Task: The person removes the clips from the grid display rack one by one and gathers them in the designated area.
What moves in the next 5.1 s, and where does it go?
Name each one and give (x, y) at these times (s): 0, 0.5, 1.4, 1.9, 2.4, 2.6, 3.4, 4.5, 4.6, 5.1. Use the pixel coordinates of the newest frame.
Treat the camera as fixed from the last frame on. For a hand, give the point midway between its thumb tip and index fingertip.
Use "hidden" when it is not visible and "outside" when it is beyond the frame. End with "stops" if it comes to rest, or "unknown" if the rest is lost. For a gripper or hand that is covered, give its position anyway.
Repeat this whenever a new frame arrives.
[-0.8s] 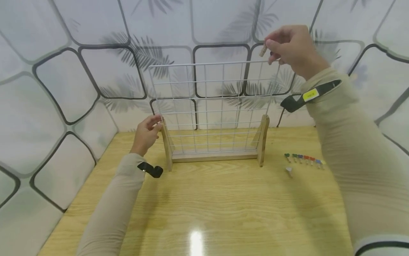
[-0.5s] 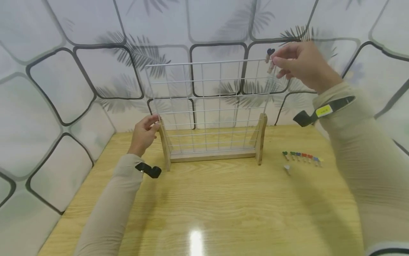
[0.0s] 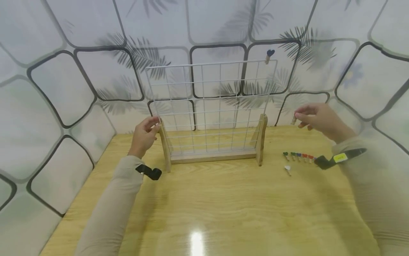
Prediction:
pink heart wooden clip: (295, 118) (299, 157) (296, 170) stops
dark blue heart wooden clip: (269, 55) (269, 55) (269, 55) (269, 55) (269, 55) (269, 55) (268, 56) (285, 61) (290, 70) (304, 123)
right hand: (294, 115) (296, 156) (292, 163) (293, 112) (289, 72) (286, 60) (265, 53) (283, 61) (288, 68) (302, 120)

